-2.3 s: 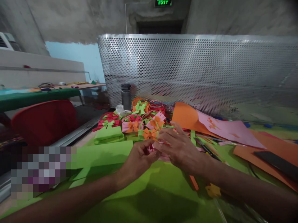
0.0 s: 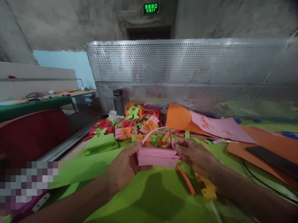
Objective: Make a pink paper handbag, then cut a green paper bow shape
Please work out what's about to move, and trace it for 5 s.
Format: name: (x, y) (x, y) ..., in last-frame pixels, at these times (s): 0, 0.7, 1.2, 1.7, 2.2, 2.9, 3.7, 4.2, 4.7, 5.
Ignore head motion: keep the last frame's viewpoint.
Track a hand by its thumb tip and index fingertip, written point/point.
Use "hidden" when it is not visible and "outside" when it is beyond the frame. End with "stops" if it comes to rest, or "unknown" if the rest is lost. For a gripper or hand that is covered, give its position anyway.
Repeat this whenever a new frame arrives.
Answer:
pink paper handbag: (158, 157) (158, 158) (157, 156) (160, 152) (161, 159) (158, 156) (161, 155) (159, 151) (159, 152) (162, 146)
left hand: (142, 144)/(147, 146) (144, 144)/(146, 149) (142, 143)/(145, 145) (148, 151)/(144, 133) (155, 166)/(157, 149) (152, 163)/(155, 149) (150, 163)/(157, 148) (151, 151)/(152, 149) (151, 153)/(154, 151) (145, 145)/(143, 148)

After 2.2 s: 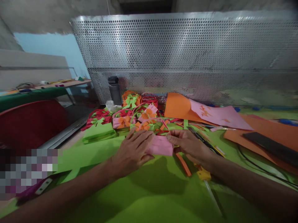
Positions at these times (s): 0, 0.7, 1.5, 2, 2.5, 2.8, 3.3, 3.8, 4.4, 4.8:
pink paper handbag: (158, 146) (156, 143) (159, 142) (157, 139) (156, 139) (160, 134) (159, 136) (157, 135) (152, 129) (154, 130)
left hand: (153, 153)/(155, 137) (150, 150)/(153, 136) (147, 150)/(154, 135) (149, 138)/(150, 137) (148, 141)/(151, 139) (143, 133)/(141, 136) (146, 140)/(144, 140) (144, 137)/(140, 140) (142, 134)/(138, 137) (144, 136)/(140, 139)
right hand: (165, 137)/(167, 141) (166, 139)/(168, 122) (167, 148)/(162, 134) (169, 144)/(164, 130) (167, 145)/(163, 131) (170, 140)/(167, 127) (172, 142)/(166, 130) (166, 144)/(166, 129) (171, 134)/(167, 135) (169, 136)/(169, 139)

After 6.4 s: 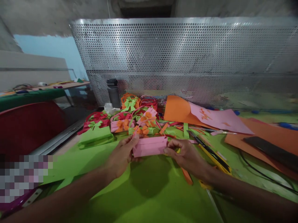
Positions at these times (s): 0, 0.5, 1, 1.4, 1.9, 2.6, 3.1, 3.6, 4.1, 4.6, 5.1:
pink paper handbag: (150, 146) (150, 148) (151, 145) (152, 141) (153, 142) (151, 144) (152, 146) (151, 150) (153, 154) (151, 156) (149, 157)
left hand: (141, 137)/(143, 138) (140, 137)/(144, 136) (145, 148)/(146, 131) (134, 133)/(141, 127) (136, 135)/(142, 131) (136, 137)/(138, 132) (139, 138)/(141, 137) (146, 143)/(143, 139) (149, 147)/(145, 142) (144, 145)/(142, 142) (149, 149)/(146, 147)
right hand: (165, 149)/(170, 155) (164, 151)/(171, 152) (165, 148)/(169, 148) (171, 138)/(172, 143) (169, 138)/(168, 137) (169, 140)/(167, 140) (165, 150)/(162, 135) (167, 148)/(162, 145) (168, 150)/(165, 151) (164, 160)/(163, 152) (165, 154)/(162, 158)

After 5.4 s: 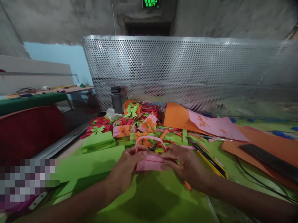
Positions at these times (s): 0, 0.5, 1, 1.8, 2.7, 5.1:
pink paper handbag: (151, 162) (152, 162) (167, 127) stops
folded green paper sheet: (86, 165) (86, 165) (86, 165) (86, 165) (86, 165) (114, 153)
left hand: (150, 153)/(147, 151) (147, 154)/(146, 150) (150, 129)/(152, 128) (155, 179)/(162, 177) (165, 189)/(174, 175) (106, 131)/(110, 134)
right hand: (164, 163)/(162, 164) (166, 170)/(159, 160) (176, 130)/(173, 125) (171, 126)/(171, 122) (205, 189)/(198, 191) (174, 162)/(177, 164)

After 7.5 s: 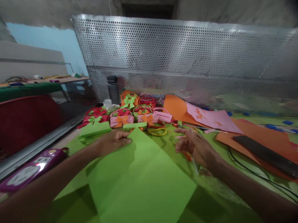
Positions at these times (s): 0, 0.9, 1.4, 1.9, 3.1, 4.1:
folded green paper sheet: (137, 177) (137, 172) (144, 163) (145, 161) (139, 165) (141, 165)
left hand: (135, 142)/(128, 147) (144, 140)/(147, 134) (133, 154)/(134, 135) (132, 143)/(132, 147) unknown
right hand: (184, 132)/(174, 133) (170, 182)/(169, 188) (167, 168)/(167, 170) (171, 172)/(164, 164) (173, 166)/(171, 166) (170, 163)/(167, 159)

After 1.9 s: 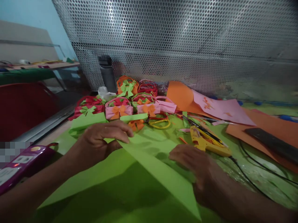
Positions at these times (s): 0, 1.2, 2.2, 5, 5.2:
folded green paper sheet: (147, 162) (139, 163) (141, 163) (152, 173) (150, 168)
right hand: (178, 173)/(169, 165) (178, 164)/(176, 164) (175, 160)/(171, 155) (184, 200)/(188, 210) (176, 191)/(186, 199)

